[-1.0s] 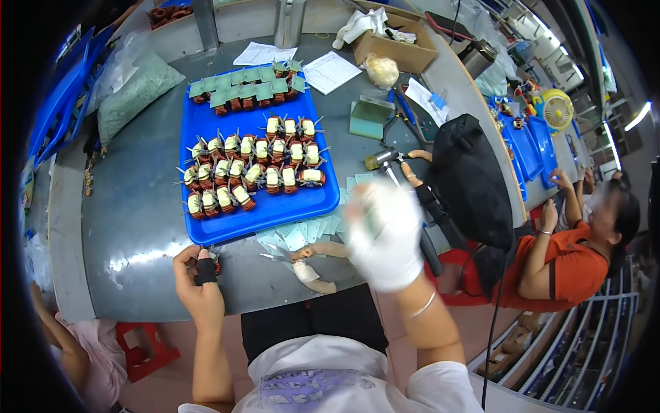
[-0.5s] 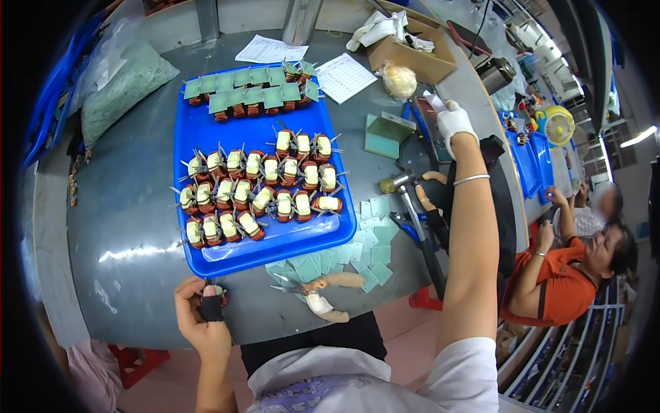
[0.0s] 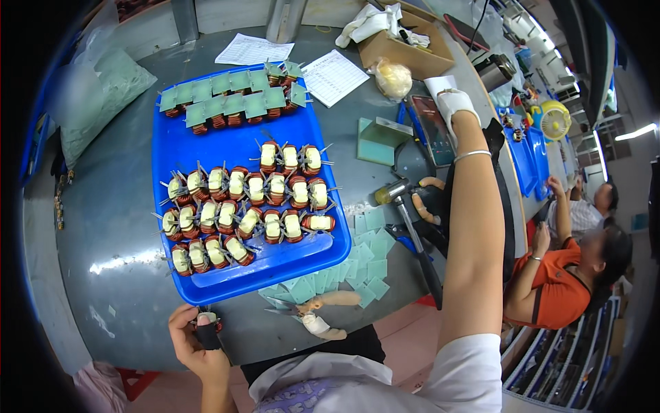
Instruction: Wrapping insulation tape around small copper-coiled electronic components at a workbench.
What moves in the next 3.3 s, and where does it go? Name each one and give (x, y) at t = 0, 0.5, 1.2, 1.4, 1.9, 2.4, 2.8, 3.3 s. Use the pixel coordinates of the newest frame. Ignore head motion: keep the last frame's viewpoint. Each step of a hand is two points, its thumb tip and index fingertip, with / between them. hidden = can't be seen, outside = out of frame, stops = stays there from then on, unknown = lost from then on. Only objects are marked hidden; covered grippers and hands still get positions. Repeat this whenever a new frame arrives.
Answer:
smartphone with reddish screen: (432, 131) (432, 131) (432, 131) (432, 131) (435, 139) (430, 118) (422, 75) (415, 89)
left hand: (202, 317)/(194, 312) (198, 321)/(190, 315) (198, 317)/(192, 312) (197, 317)/(193, 311) (203, 315)/(196, 310) (204, 315)/(190, 305) (189, 310)/(145, 297) (418, 169)/(418, 90)
right hand: (440, 95)/(436, 91) (410, 92)/(421, 86) (416, 109)/(425, 94) (423, 138)/(434, 116) (427, 148)/(437, 119) (417, 118)/(431, 95) (407, 74)/(444, 53) (401, 92)/(438, 71)

